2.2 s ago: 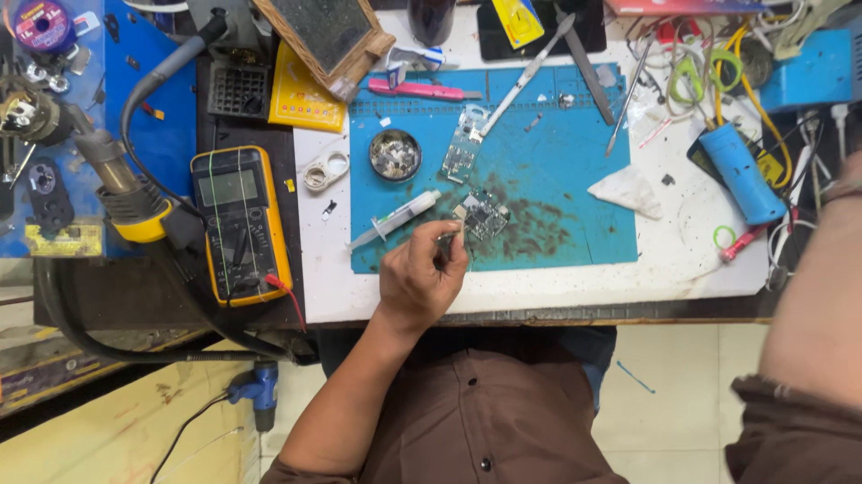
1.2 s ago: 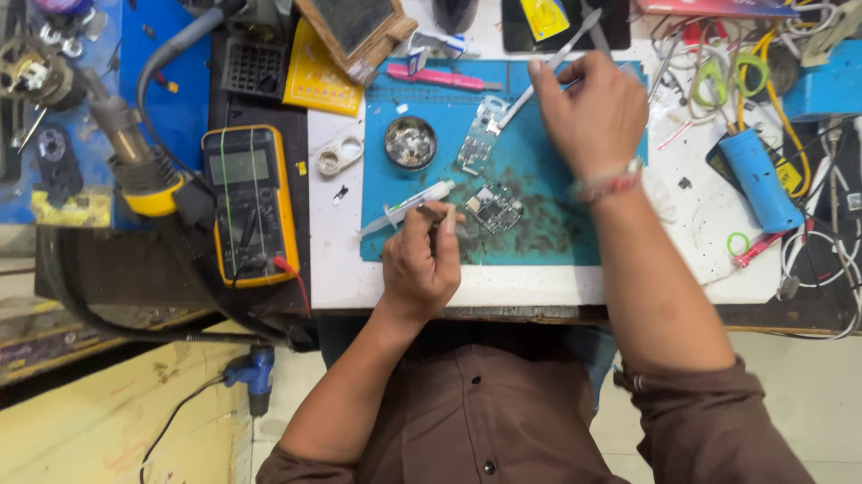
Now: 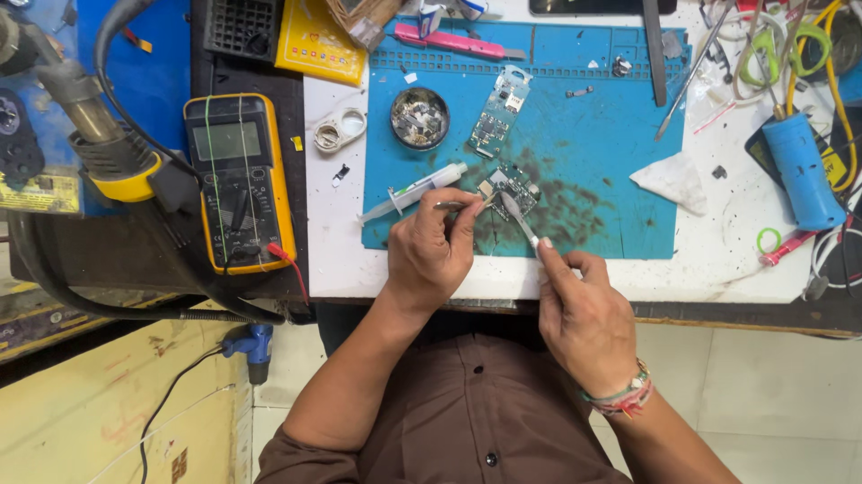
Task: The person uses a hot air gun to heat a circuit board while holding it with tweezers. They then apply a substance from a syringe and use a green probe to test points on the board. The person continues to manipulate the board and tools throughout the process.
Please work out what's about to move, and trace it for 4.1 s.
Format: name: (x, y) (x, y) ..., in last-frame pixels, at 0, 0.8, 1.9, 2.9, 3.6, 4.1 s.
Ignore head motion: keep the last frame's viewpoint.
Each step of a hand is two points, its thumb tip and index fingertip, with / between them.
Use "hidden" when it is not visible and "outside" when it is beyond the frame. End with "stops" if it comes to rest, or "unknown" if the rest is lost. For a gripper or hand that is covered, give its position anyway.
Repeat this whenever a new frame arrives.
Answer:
curved metal tweezers: (451, 206) (458, 206) (451, 201) (451, 202) (416, 210) (468, 212)
metal scalpel-like tool: (539, 247) (535, 244) (541, 250) (545, 255) (532, 183) (549, 254)
left hand: (478, 204)/(464, 198) (480, 203)/(467, 197) (477, 199)/(462, 194) (476, 200)/(463, 193) (439, 210)/(420, 200) (493, 208)/(479, 202)
right hand: (546, 282)/(540, 239) (543, 281)/(540, 236) (545, 283)/(540, 242) (553, 286)/(548, 247) (520, 223)/(530, 160) (553, 286)/(552, 244)

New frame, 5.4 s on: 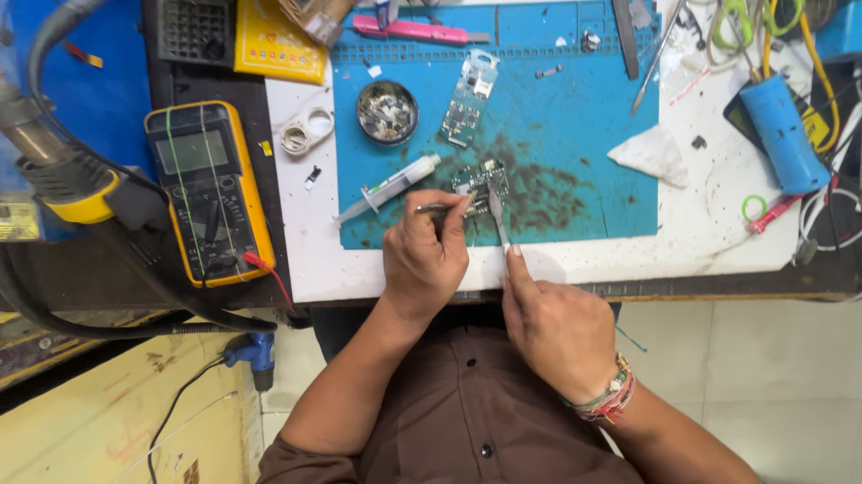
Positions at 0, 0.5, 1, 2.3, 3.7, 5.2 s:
curved metal tweezers: (440, 208) (439, 210) (439, 207) (441, 207) (576, 235) (551, 228)
metal scalpel-like tool: (509, 253) (508, 249) (506, 234) (505, 228) (728, 183) (728, 183)
left hand: (464, 201)/(449, 199) (463, 204)/(448, 201) (463, 204)/(448, 201) (463, 202)/(448, 197) (479, 229)/(447, 179) (488, 234)/(479, 203)
right hand: (505, 283)/(510, 241) (504, 281)/(507, 242) (502, 277)/(509, 235) (499, 277)/(507, 237) (543, 221)/(551, 209) (525, 219)/(529, 201)

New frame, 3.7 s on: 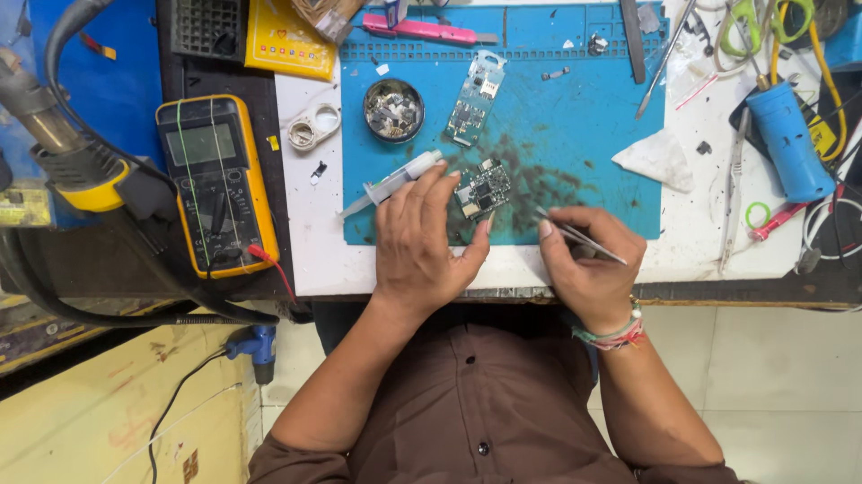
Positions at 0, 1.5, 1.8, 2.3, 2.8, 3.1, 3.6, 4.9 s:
curved metal tweezers: (580, 237) (555, 228) (555, 227) (554, 228) (554, 228) (554, 229) stops
left hand: (483, 226)/(453, 175) (492, 232)/(484, 201) stops
right hand: (547, 221)/(556, 209) (529, 219)/(534, 200) (529, 219)/(534, 200) (529, 219)/(534, 202) (531, 219)/(535, 202) (531, 218)/(534, 203) stops

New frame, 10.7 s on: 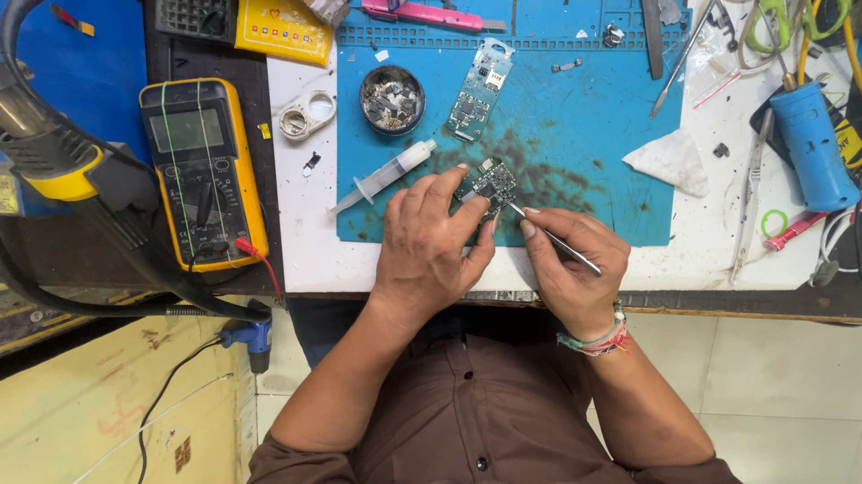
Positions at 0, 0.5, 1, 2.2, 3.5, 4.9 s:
curved metal tweezers: (552, 237) (554, 238) (560, 237) (563, 235) (608, 110) (608, 110)

